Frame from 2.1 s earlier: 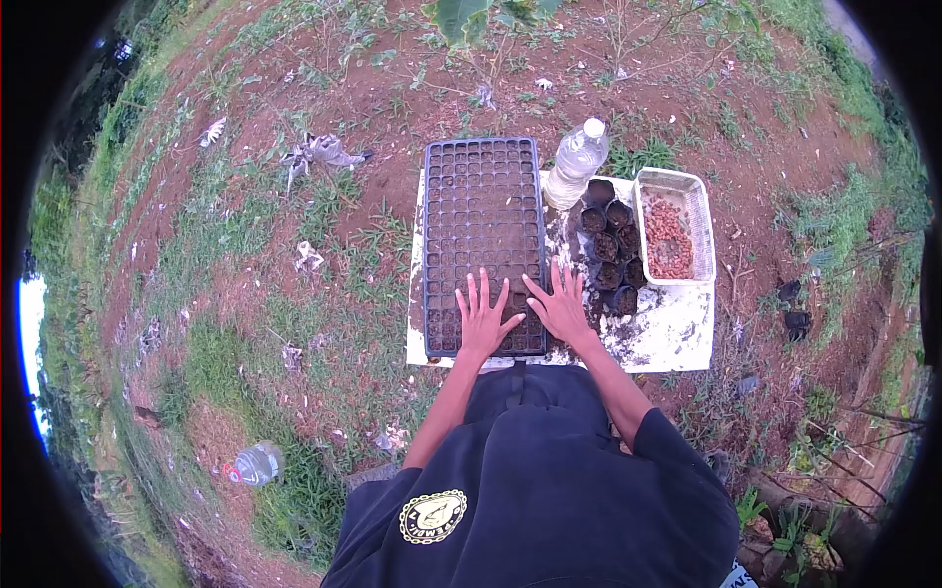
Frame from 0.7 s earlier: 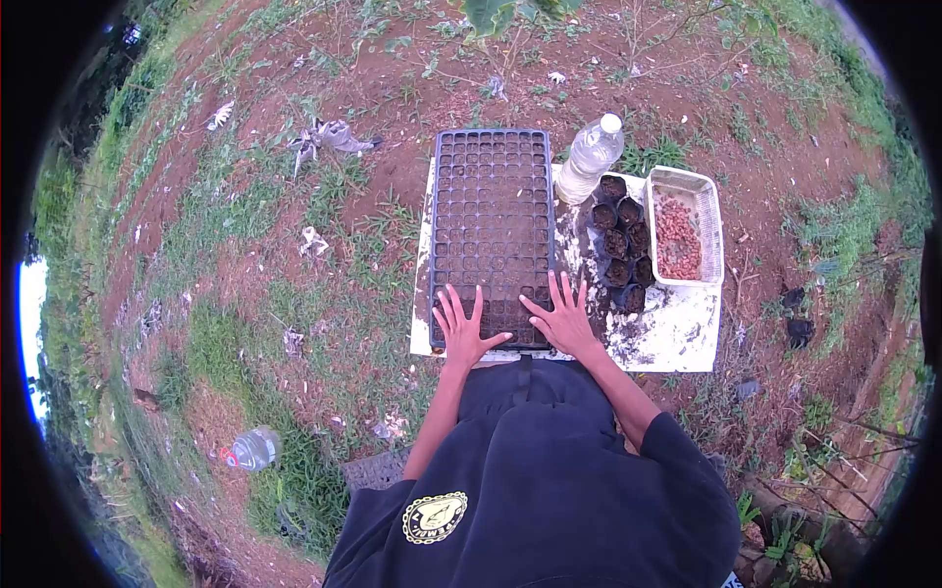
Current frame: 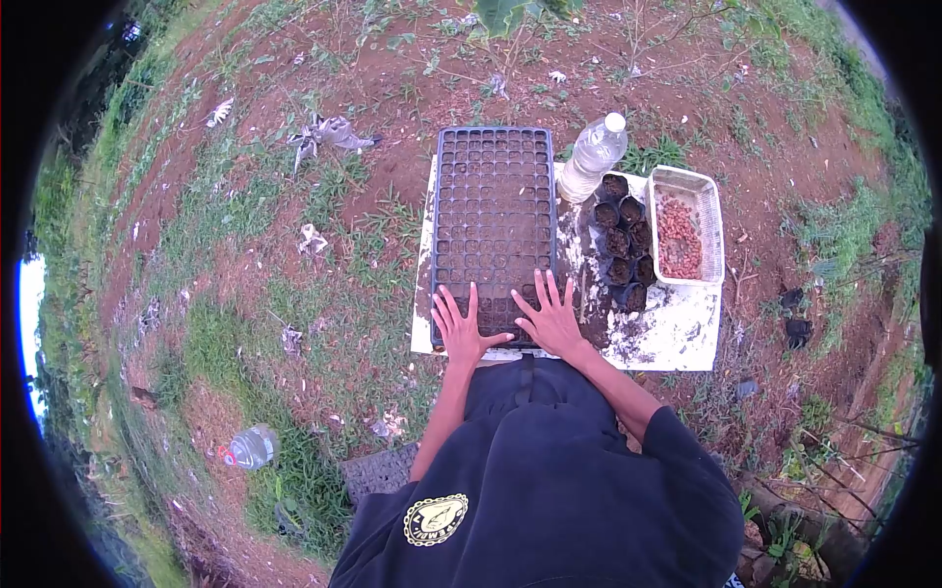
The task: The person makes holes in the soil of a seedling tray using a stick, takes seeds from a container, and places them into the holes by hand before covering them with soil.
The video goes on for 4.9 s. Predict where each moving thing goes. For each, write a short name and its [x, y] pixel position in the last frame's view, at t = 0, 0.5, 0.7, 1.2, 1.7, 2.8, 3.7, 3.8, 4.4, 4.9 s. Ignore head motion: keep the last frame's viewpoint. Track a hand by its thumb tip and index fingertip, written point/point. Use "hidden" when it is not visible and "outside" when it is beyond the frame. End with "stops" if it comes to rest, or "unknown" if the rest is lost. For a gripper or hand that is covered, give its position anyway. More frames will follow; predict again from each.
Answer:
right hand: [516, 322]/[512, 293] [515, 316]/[522, 283] [510, 317]/[516, 282] [530, 313]/[534, 284] [534, 311]/[531, 287] [541, 308]/[536, 281] [532, 306]/[529, 283] [533, 310]/[528, 287] [519, 317]/[521, 280] [529, 316]/[529, 287]

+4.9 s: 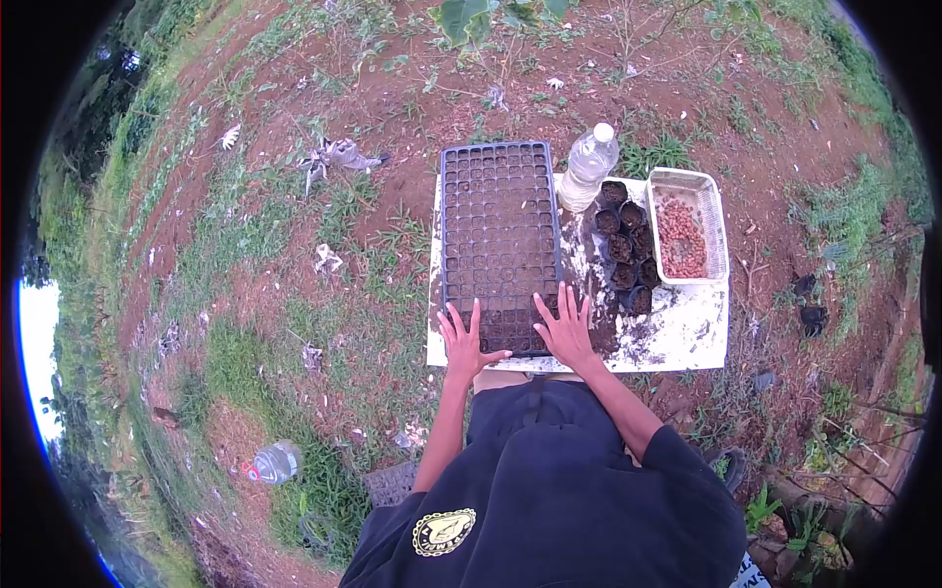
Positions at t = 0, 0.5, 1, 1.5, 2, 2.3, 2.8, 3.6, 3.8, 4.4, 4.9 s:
clear plastic water bottle with white cap: [587, 168] [587, 168] [587, 168] [587, 168] [587, 167] [594, 174] [608, 277] [580, 342] stops
left hand: [512, 355]/[475, 300] [510, 355]/[478, 299] [519, 329]/[515, 290] [535, 333]/[537, 301] [535, 337]/[538, 298] [536, 331]/[539, 298] [516, 299]/[514, 313] [558, 329]/[556, 320] [557, 327]/[556, 323] [554, 322]/[552, 316] [553, 318]/[552, 315]
right hand: [537, 325]/[535, 297] [539, 320]/[536, 295] [579, 315]/[578, 308] [593, 256]/[610, 236] [560, 179]/[614, 164] [574, 174]/[619, 165] [598, 292]/[624, 245] [567, 359]/[577, 314] stops

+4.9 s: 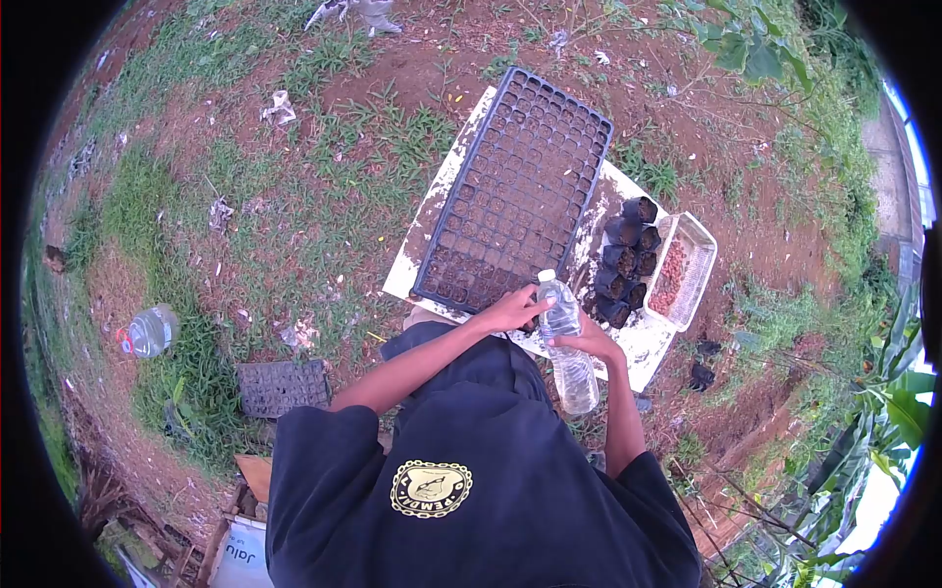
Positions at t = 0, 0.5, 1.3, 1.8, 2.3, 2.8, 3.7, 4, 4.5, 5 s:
clear plastic water bottle with white cap: [565, 338] [567, 337] [564, 336] [590, 321] [645, 226] [635, 229] stops
small thin wooden stick: [586, 293] [586, 293] [586, 293] [586, 293] [586, 293] [586, 293] [571, 289] [542, 296] [534, 286] [527, 277]
left hand: [551, 302]/[540, 292] [551, 299]/[539, 293] [554, 305]/[538, 291] [527, 258]/[518, 243] [515, 261]/[507, 246] [509, 278]/[511, 253] unknown
right hand: [551, 346]/[559, 302] [552, 344]/[559, 300] [549, 343]/[555, 304] [578, 335]/[594, 295] [628, 218]/[670, 217] [613, 236]/[656, 235] [565, 298]/[574, 287] [542, 301]/[537, 288] [539, 286]/[535, 282] [527, 278]/[527, 277]

